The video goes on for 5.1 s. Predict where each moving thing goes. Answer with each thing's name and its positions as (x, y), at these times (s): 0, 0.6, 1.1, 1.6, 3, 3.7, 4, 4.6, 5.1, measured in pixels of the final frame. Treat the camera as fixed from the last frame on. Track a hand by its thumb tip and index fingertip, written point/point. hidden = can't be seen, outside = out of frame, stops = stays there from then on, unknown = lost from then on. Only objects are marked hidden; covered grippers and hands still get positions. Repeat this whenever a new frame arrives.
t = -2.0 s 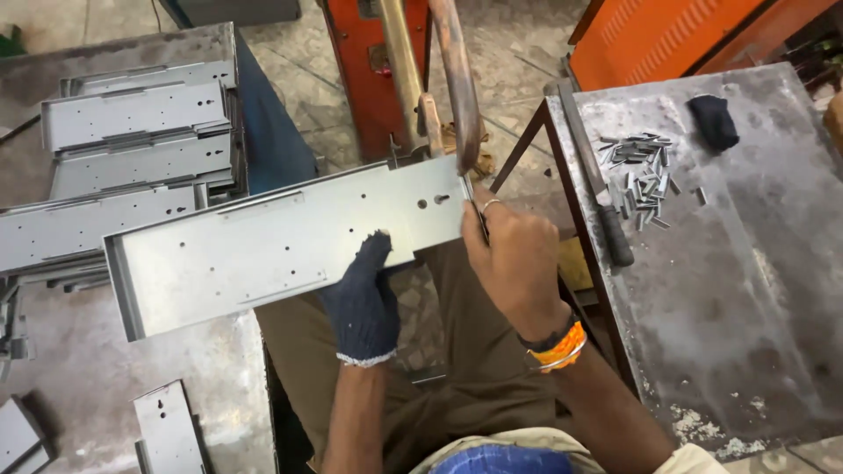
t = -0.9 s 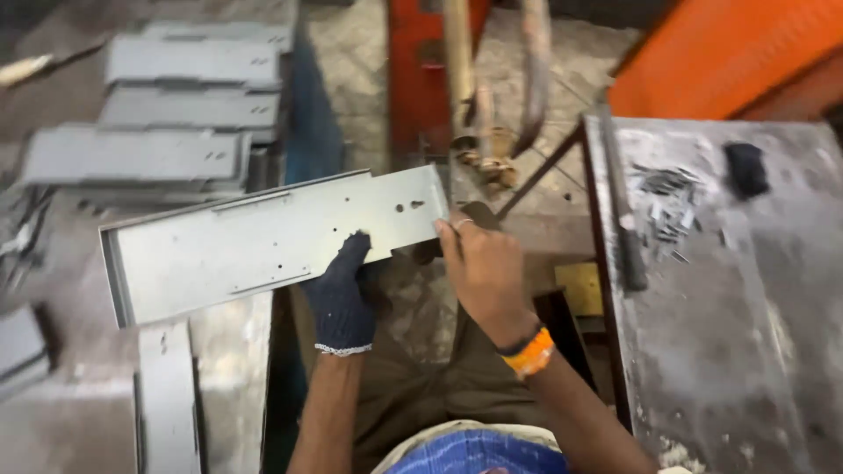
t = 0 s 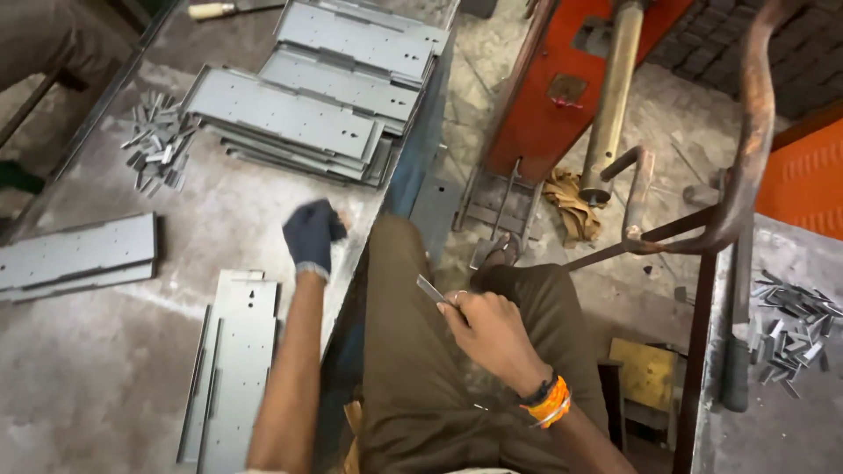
grey sheet metal tray: (283, 115) (300, 115) (466, 231) (632, 289) (650, 317) (618, 310) (607, 292) (589, 251) (606, 242)
flat metal strip tool: (432, 291) (499, 282) (604, 298) (804, 381) (646, 322) (735, 358) (724, 350) (707, 312) (686, 286)
small metal clip: hidden hidden hidden hidden (635, 322) (740, 328) (731, 311) (714, 270) (684, 255)
left hand: (324, 202)/(333, 208) (297, 136)/(284, 142) (402, 238)/(406, 233) (548, 290)/(548, 282) (574, 326)/(595, 316) (537, 336)/(572, 312) (524, 321)/(555, 297) (534, 288)/(558, 275) (535, 283)/(561, 265)
right hand: (443, 305)/(452, 312) (508, 297)/(506, 298) (610, 309)/(600, 308) (793, 377)/(794, 385) (656, 332)/(662, 331) (725, 352)/(754, 351) (721, 336)/(738, 323) (705, 294)/(717, 277) (678, 275)/(684, 286)

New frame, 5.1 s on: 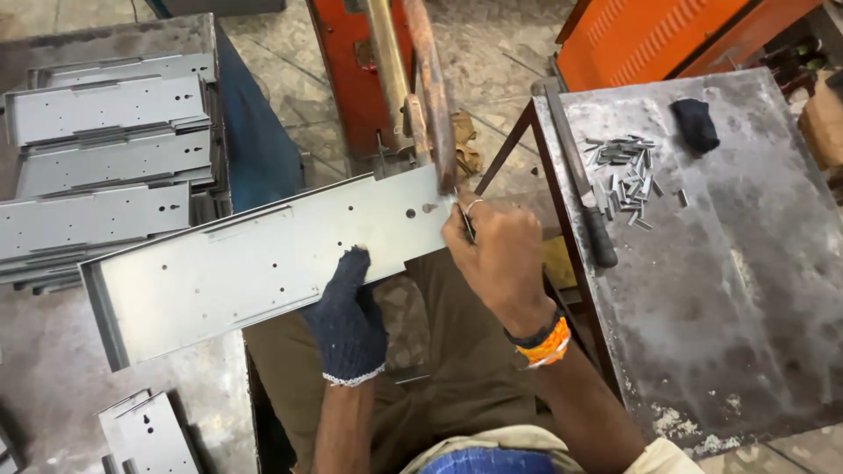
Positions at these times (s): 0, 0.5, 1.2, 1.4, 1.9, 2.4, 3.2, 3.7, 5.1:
grey sheet metal tray: (270, 263) (270, 248) (283, 239) (242, 272) outside outside outside stops
grey sheet metal tray: (90, 220) (90, 220) (90, 220) (90, 220) (90, 220) (90, 220) (98, 229) (159, 258) (409, 259)
flat metal strip tool: (464, 217) (466, 200) (473, 232) (458, 246) (296, 350) (302, 342) (339, 286) (373, 278) (669, 215)
left hand: (356, 283)/(364, 256) (358, 271)/(365, 240) (355, 249)/(360, 232) (341, 282)/(346, 252) (176, 471)/(188, 445) outside (132, 238)/(135, 245) (163, 292)/(178, 296) (438, 273)/(434, 260)
right hand: (451, 213)/(465, 217) (458, 200)/(471, 209) (464, 226)/(461, 193) (446, 232)/(447, 204) (313, 361)/(333, 353) (321, 350)/(327, 341) (354, 299)/(353, 293) (389, 292)/(383, 288) (642, 215)/(645, 220)

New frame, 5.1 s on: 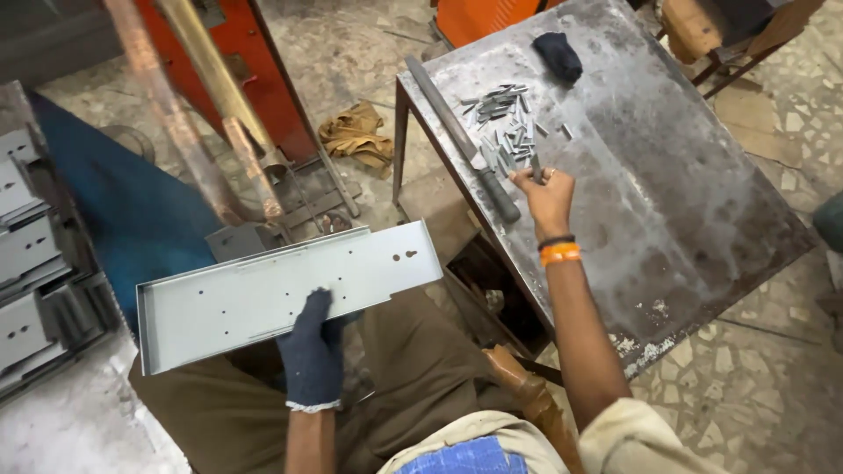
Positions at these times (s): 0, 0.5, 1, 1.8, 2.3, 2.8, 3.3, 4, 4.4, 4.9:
grey sheet metal tray: (290, 292) (264, 318) (245, 345) (246, 349) (209, 362) (161, 375) (77, 384) (76, 381) (76, 373) (46, 325)
flat metal strip tool: (536, 167) (359, 315) (316, 298) (280, 339) (376, 280) (337, 273) (278, 250) (289, 256) (285, 243) (282, 247)
small metal clip: (515, 174) (331, 327) (309, 312) (266, 336) (346, 250) (315, 248) (253, 233) (266, 237) (264, 224) (267, 225)
left hand: (318, 299)/(316, 284) (320, 331)/(321, 307) (309, 345)/(313, 326) (305, 361)/(305, 324) (291, 383)/(278, 339) (256, 372)/(239, 347) (221, 345)/(208, 321) (223, 354)/(212, 324) (223, 356)/(214, 312) (190, 305)/(177, 284)
right hand: (513, 175)/(518, 178) (379, 305)/(342, 308) (322, 299)/(326, 294) (301, 351)/(291, 337) (365, 270)/(385, 237) (328, 275)/(328, 256) (265, 253)/(271, 239) (274, 255)/(291, 256) (272, 246)/(287, 229) (270, 252)/(293, 254)

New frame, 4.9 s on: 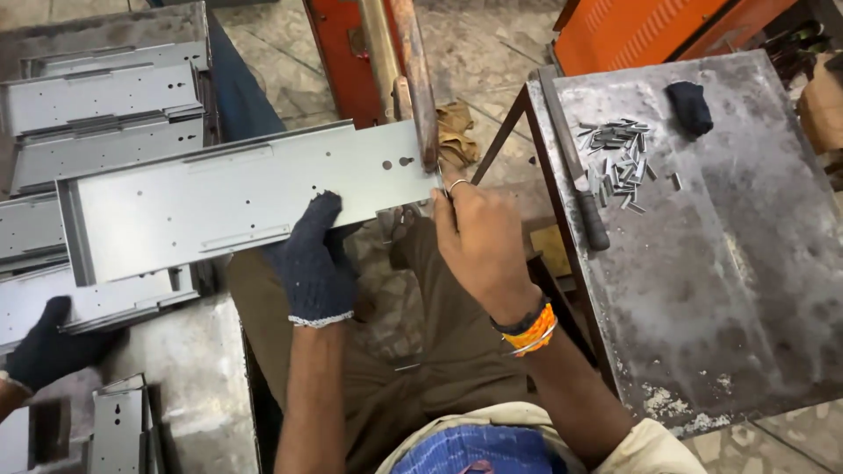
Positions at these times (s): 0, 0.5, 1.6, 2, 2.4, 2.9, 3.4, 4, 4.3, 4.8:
grey sheet metal tray: (250, 198) (259, 194) (237, 271) (259, 270) (341, 278) (329, 233) (283, 270) (176, 358) (167, 352) (111, 445)
flat metal strip tool: (445, 191) (457, 198) (437, 235) (446, 247) (455, 282) (403, 445) (433, 337) (394, 296) (393, 294) (375, 308)
small metal clip: (442, 167) (445, 167) (403, 199) (422, 208) hidden hidden hidden hidden hidden hidden
left hand: (336, 223)/(336, 200) (339, 243)/(341, 204) (320, 286)/(314, 254) (328, 286)/(324, 260) (324, 287)/(329, 276) (339, 242)/(341, 236) (284, 265)/(293, 264) (219, 343)/(222, 331) (183, 346)/(187, 336) (145, 432)/(138, 432)
right hand: (437, 192)/(450, 200) (450, 200)/(452, 171) (451, 258)/(460, 271) (464, 259)/(446, 265) (474, 308)/(453, 331) (444, 436)/(449, 423) (456, 353)/(440, 342) (416, 305)/(402, 301) (415, 303)/(402, 296) (394, 317)/(383, 310)

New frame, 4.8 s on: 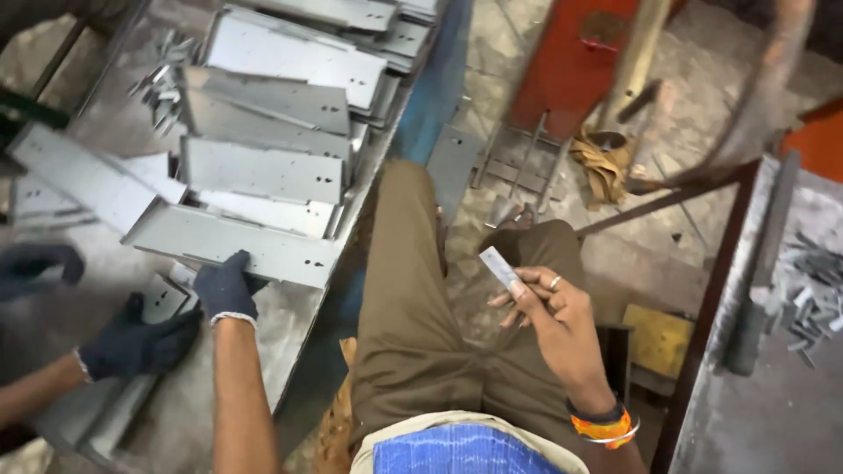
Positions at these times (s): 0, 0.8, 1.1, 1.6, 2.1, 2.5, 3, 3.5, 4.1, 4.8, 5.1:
grey sheet metal tray: (230, 244) (170, 377) (168, 365) (168, 365) (168, 365) (168, 365) (168, 365) (168, 365) (168, 365) hidden hidden
grey sheet metal tray: (263, 171) (263, 171) (263, 171) (256, 197) (307, 198) (490, 209) (569, 234) (606, 247) (577, 253) (542, 241) (500, 207)
flat metal strip tool: (502, 270) (457, 287) (431, 284) (462, 277) (515, 249) (676, 316) (817, 352) (740, 326) (628, 286) (721, 328) (710, 293)
small metal clip: hidden hidden hidden hidden hidden hidden (802, 341) (714, 307) (628, 296) (736, 289) (726, 254)
left hand: (245, 249)/(239, 246) (205, 353)/(217, 349) (239, 248)/(231, 250) (271, 232)/(260, 220) (309, 221)/(315, 212) (474, 229)/(480, 221) (563, 252)/(562, 238) (613, 285)/(601, 260) (563, 294)/(590, 284) (554, 297)/(558, 270) (533, 268)/(545, 253)
right hand: (517, 288)/(506, 275) (476, 305)/(465, 292) (449, 299)/(438, 289) (480, 292)/(469, 280) (524, 269)/(517, 263) (658, 324)/(661, 322) (805, 346)/(832, 353) (724, 313)/(729, 316) (642, 296)/(645, 287) (724, 308)/(736, 311) (712, 279)/(731, 267)

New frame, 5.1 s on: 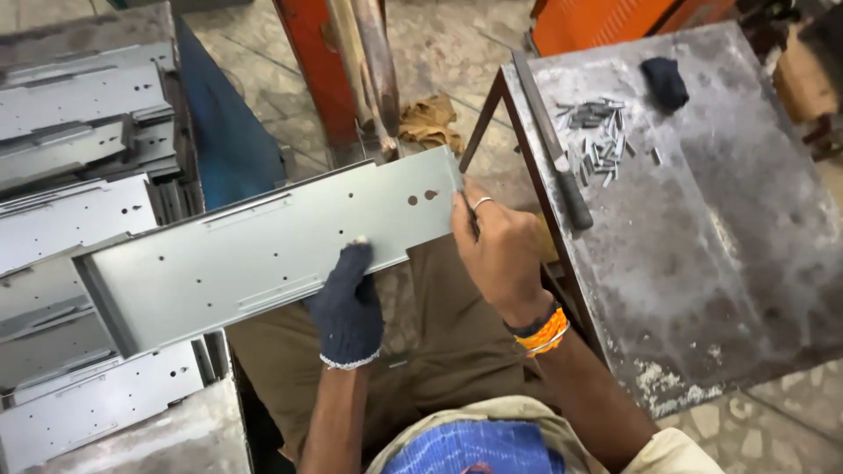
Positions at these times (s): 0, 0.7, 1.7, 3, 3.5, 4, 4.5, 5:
grey sheet metal tray: (274, 248) (220, 225) (225, 193) outside outside hidden hidden hidden
grey sheet metal tray: (103, 402) (103, 402) (103, 402) (103, 402) (73, 387) (316, 225) (382, 214) (375, 221)
flat metal strip tool: (466, 208) (417, 177) (425, 185) (288, 342) (328, 273) (539, 190) (602, 171) (467, 211)
small metal clip: (454, 172) (402, 153) hidden hidden hidden hidden hidden hidden
left hand: (361, 269)/(357, 253) (316, 240)/(316, 217) (311, 215)/(314, 186) (142, 430)/(168, 426) (132, 403)/(122, 397) (323, 232)/(321, 220) (401, 222)/(397, 210) (415, 248)/(423, 221)
right hand: (458, 197)/(466, 180) (401, 173)/(415, 177) (414, 177)/(430, 191) (302, 355)/(322, 344) (338, 287)/(345, 293) (536, 203)/(536, 200) (598, 177)/(610, 172) (465, 211)/(469, 203)

